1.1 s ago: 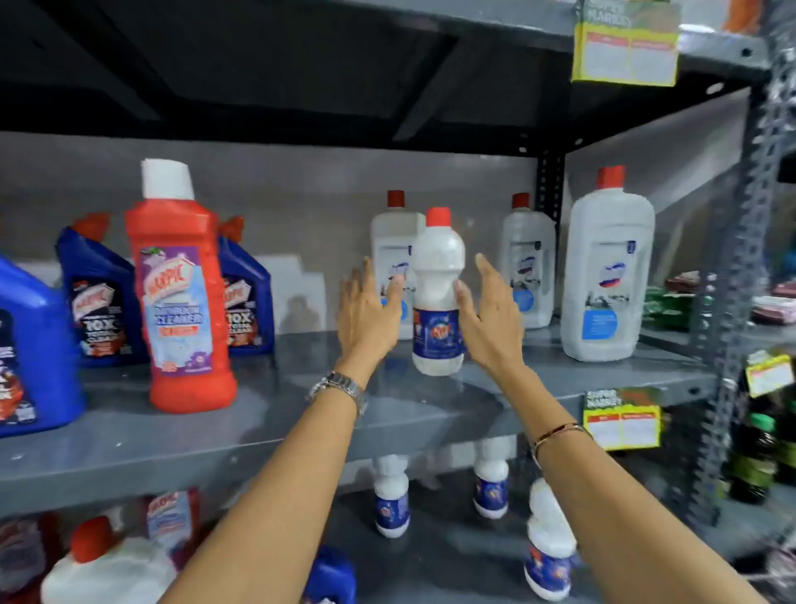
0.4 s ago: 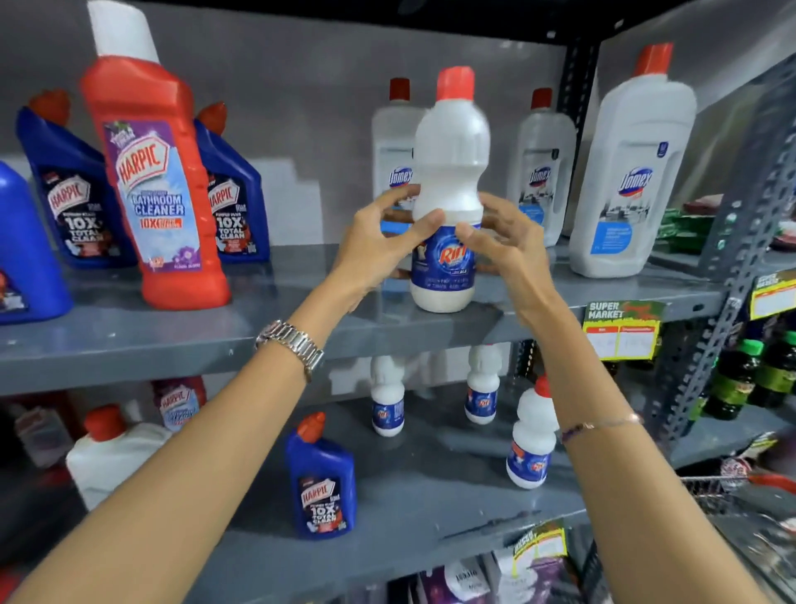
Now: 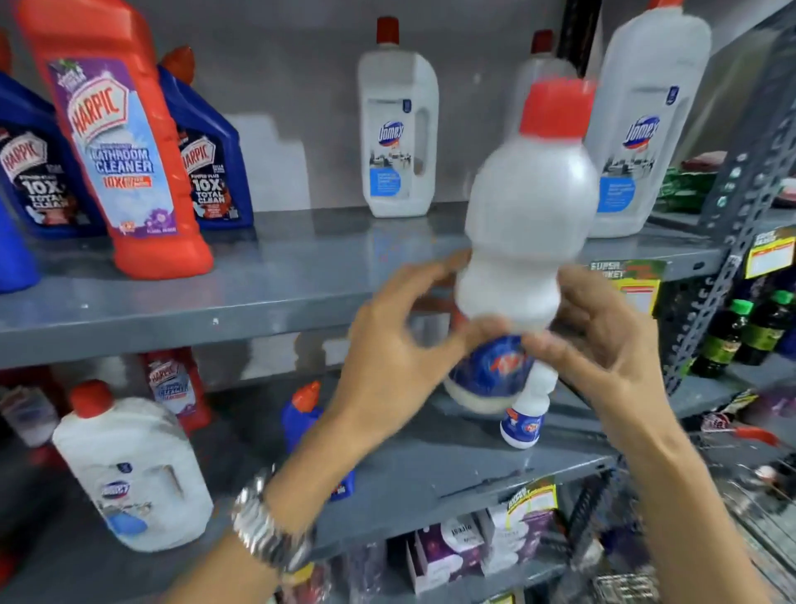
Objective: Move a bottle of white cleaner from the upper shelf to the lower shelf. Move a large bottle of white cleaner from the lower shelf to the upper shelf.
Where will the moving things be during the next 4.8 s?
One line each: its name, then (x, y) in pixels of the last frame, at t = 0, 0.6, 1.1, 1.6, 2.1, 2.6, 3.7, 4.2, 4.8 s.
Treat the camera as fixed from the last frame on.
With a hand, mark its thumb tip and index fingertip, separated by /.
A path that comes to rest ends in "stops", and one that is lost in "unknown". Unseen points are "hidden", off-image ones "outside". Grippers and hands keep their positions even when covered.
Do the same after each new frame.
small white Rin bottle with red cap: (516, 252) (436, 421) (435, 413) stops
large white Domex bottle with handle: (134, 471) (134, 471) (134, 471) (134, 471) (134, 471) (139, 467) (373, 55) (452, 129) (452, 129)
left hand: (503, 324)/(481, 250) (432, 448)/(421, 418) (432, 437)/(417, 408) (401, 407)/(393, 378) (111, 454)/(47, 445) (115, 468)/(76, 440) outside (459, 55)/(401, 29) (394, 28)/outside
right hand: (531, 339)/(532, 268) (449, 452)/(450, 417) (449, 439)/(450, 406) (457, 380)/(470, 359) (144, 465)/(170, 404) (148, 461)/(162, 414) outside (498, 64)/(505, 38) (501, 35)/outside

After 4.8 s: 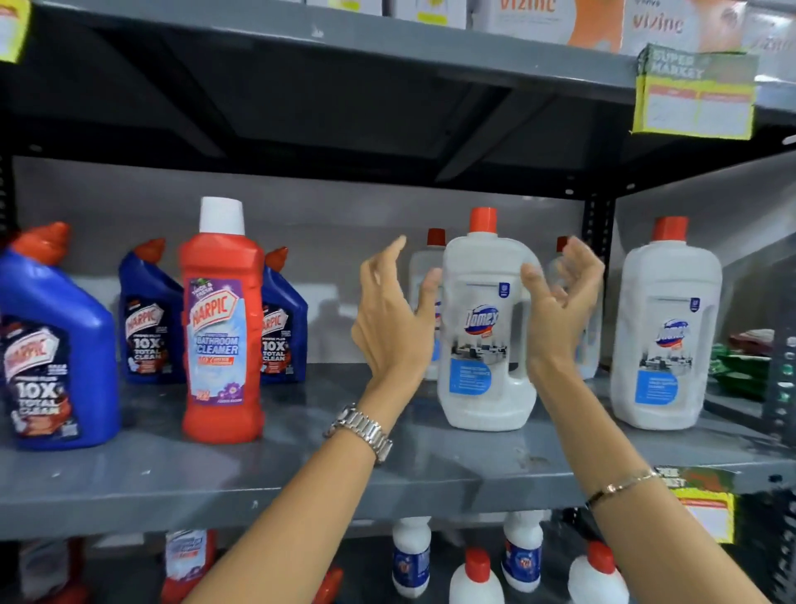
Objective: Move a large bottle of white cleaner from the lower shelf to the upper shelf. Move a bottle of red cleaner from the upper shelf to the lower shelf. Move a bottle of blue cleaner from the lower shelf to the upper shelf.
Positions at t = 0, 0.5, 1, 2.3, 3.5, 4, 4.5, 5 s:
red Harpic bathroom cleaner bottle: (223, 325) (223, 325) (191, 320) outside stops
blue Harpic toilet cleaner bottle: (328, 588) (328, 588) (328, 588) (328, 588) (328, 588) outside outside (200, 357)
left hand: (439, 265)/(403, 236) (199, 297)/(149, 271) (157, 323)/(143, 294) outside outside outside outside (117, 323)/(118, 318)
right hand: (525, 267)/(567, 242) (236, 306)/(265, 284) (191, 316)/(207, 295) outside outside/(354, 594) outside outside (188, 353)/(232, 312)

